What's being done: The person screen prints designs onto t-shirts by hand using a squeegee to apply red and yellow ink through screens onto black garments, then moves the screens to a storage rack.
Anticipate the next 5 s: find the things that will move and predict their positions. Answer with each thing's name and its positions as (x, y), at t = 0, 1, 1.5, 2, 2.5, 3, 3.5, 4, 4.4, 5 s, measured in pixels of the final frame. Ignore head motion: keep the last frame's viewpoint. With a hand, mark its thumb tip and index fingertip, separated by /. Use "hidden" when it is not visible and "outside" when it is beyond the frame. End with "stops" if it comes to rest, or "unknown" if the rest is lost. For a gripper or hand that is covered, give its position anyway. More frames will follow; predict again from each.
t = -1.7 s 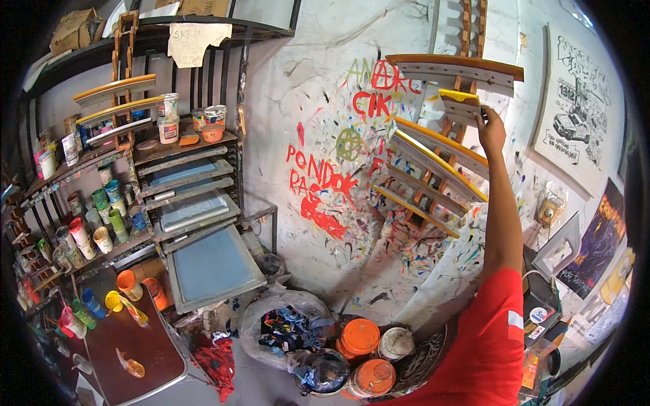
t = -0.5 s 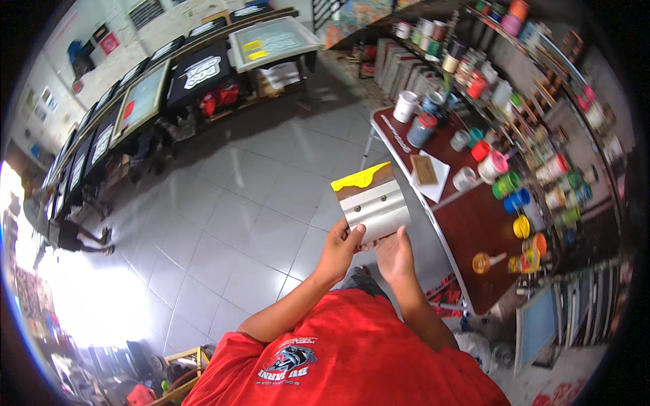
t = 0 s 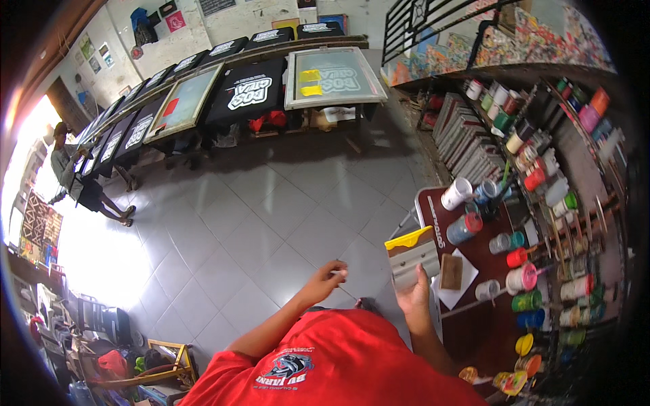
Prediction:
small metal squeegee with yellow ink: (413, 258) (406, 139) (394, 100) (313, 53) (307, 67) (309, 83) (307, 75) (308, 71) (307, 79) (305, 63)
printing screen with yellow ink: (333, 76) (324, 56) (318, 50) (308, 55) stops
left hand: (344, 272)/(346, 267) (287, 111)/(281, 117) (290, 108)/(289, 114) stops
right hand: (420, 265)/(413, 254) (410, 138)/(404, 140) (395, 99)/(398, 102) (319, 55)/(319, 50) (313, 67)/(310, 65) (316, 83)/(312, 80) (314, 74)/(311, 71) (314, 71)/(312, 69) (314, 77)/(311, 75) (311, 62)/(311, 60)

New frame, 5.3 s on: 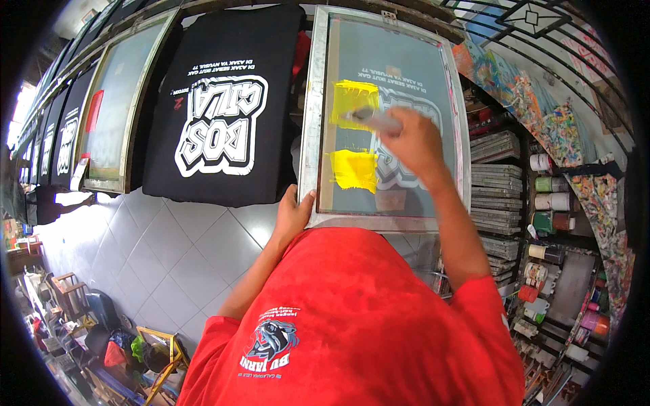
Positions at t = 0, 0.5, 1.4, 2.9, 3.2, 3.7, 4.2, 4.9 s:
small metal squeegee with yellow ink: (372, 120) (355, 206) (349, 202) (350, 286) (281, 247) (172, 215) (170, 201) (183, 175)
printing screen with yellow ink: (388, 116) (389, 124) (392, 121) (448, 206) (355, 141) (204, 120) (206, 113) (222, 89)
left hand: (311, 193)/(304, 196) (310, 188)/(304, 192) (306, 182)/(301, 188) (325, 245)/(312, 235) (230, 212)/(226, 211) (137, 196)/(141, 196) (138, 184)/(141, 187) (149, 159)/(151, 165)
right hand: (384, 134)/(387, 118) (369, 217)/(364, 203) (463, 195)/(461, 199) (451, 340)/(444, 336) (442, 283)/(437, 279) (331, 213)/(329, 222) (318, 196)/(321, 205) (333, 167)/(335, 178)

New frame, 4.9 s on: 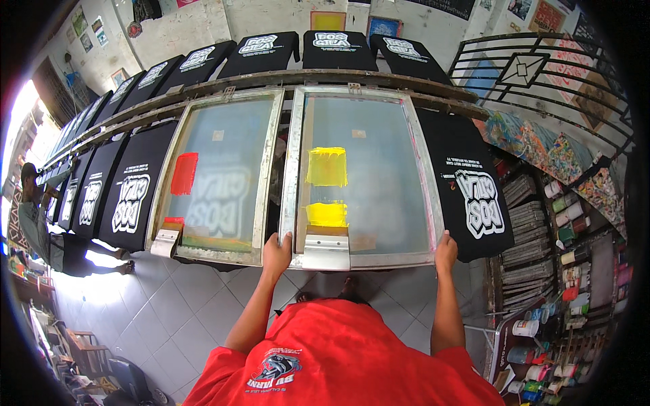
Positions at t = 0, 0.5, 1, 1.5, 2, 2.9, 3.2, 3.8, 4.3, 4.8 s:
printing screen with red ink: (218, 175) (218, 175) (218, 175) (218, 175) (218, 175) (172, 175) (135, 178) (133, 183) (132, 188) (173, 197)
small metal squeegee with red ink: (166, 241) (166, 241) (166, 241) (166, 241) (166, 241) (144, 241) (108, 235) (106, 229) (106, 237) (142, 257)
left hand: (288, 232)/(282, 239) (286, 235)/(277, 240) (281, 282)/(268, 264) (177, 256)/(176, 254) (145, 229)/(147, 233) (123, 218)/(130, 226) (98, 218)/(104, 221) (99, 213)/(106, 216) (98, 218)/(106, 222) (125, 232)/(131, 240)
right hand: (447, 230)/(442, 240) (440, 233)/(435, 239) (446, 251)/(451, 245) (291, 298)/(286, 285) (250, 250)/(265, 226) (240, 236)/(253, 237) (167, 230)/(176, 228) (145, 221)/(159, 222) (150, 233)/(163, 235) (224, 262)/(234, 261)

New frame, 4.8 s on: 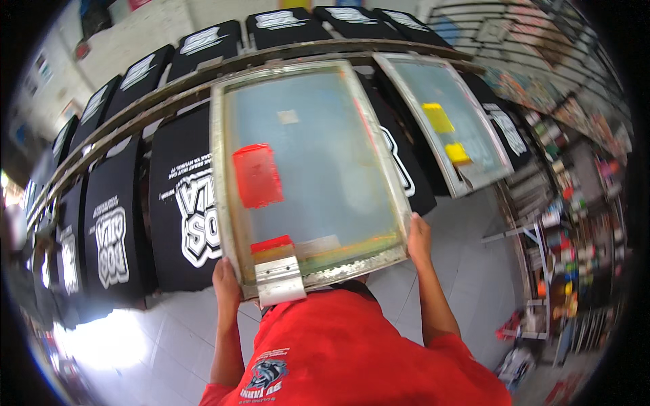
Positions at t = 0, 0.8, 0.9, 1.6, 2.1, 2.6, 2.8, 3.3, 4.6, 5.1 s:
printing screen with red ink: (310, 175) (353, 158) (354, 158) (354, 158) (347, 164) (351, 162) (351, 165) (351, 164) hidden (346, 159)
small metal squeegee with red ink: (278, 276) (340, 247) (339, 248) (339, 250) (336, 251) (347, 244) (339, 220) (342, 222) (309, 140) (322, 173)
left hand: (222, 259)/(234, 265) (290, 236)/(293, 246) (289, 235)/(293, 247) (288, 236)/(290, 247) (291, 233)/(292, 245) (300, 228)/(298, 241) (303, 226)/(299, 239) (305, 225)/(302, 237) unknown
right hand: (414, 217)/(408, 217) (447, 185)/(439, 192) (448, 185)/(440, 192) (446, 207)/(448, 196) (446, 229)/(455, 213) (362, 258)/(352, 243) (361, 226)/(352, 216) (356, 226)/(348, 218) (321, 138)/(314, 135) (336, 172)/(329, 166)

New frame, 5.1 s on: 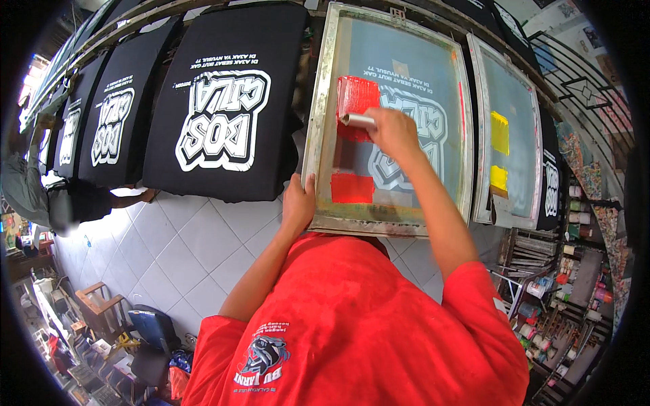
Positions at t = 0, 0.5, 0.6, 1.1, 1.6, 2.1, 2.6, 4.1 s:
printing screen with red ink: (391, 120) (391, 118) (391, 119) (389, 117) (390, 117) (391, 118) (393, 124) (303, 103)
small metal squeegee with red ink: (359, 121) (358, 140) (359, 130) (358, 132) (357, 98) (362, 134) (355, 203) (225, 212)
left hand: (311, 175)/(302, 184) (311, 177)/(302, 186) (311, 178)/(302, 187) (311, 173)/(302, 182) (310, 177)/(302, 186) (313, 174)/(303, 183) (314, 170)/(305, 179) (178, 180)/(183, 179)
right hand: (373, 129)/(370, 119) (371, 143)/(366, 137) (372, 136)/(367, 130) (377, 139)/(369, 126) (372, 105)/(373, 97) (378, 146)/(374, 130) (354, 229)/(357, 208) (400, 216)/(397, 214)

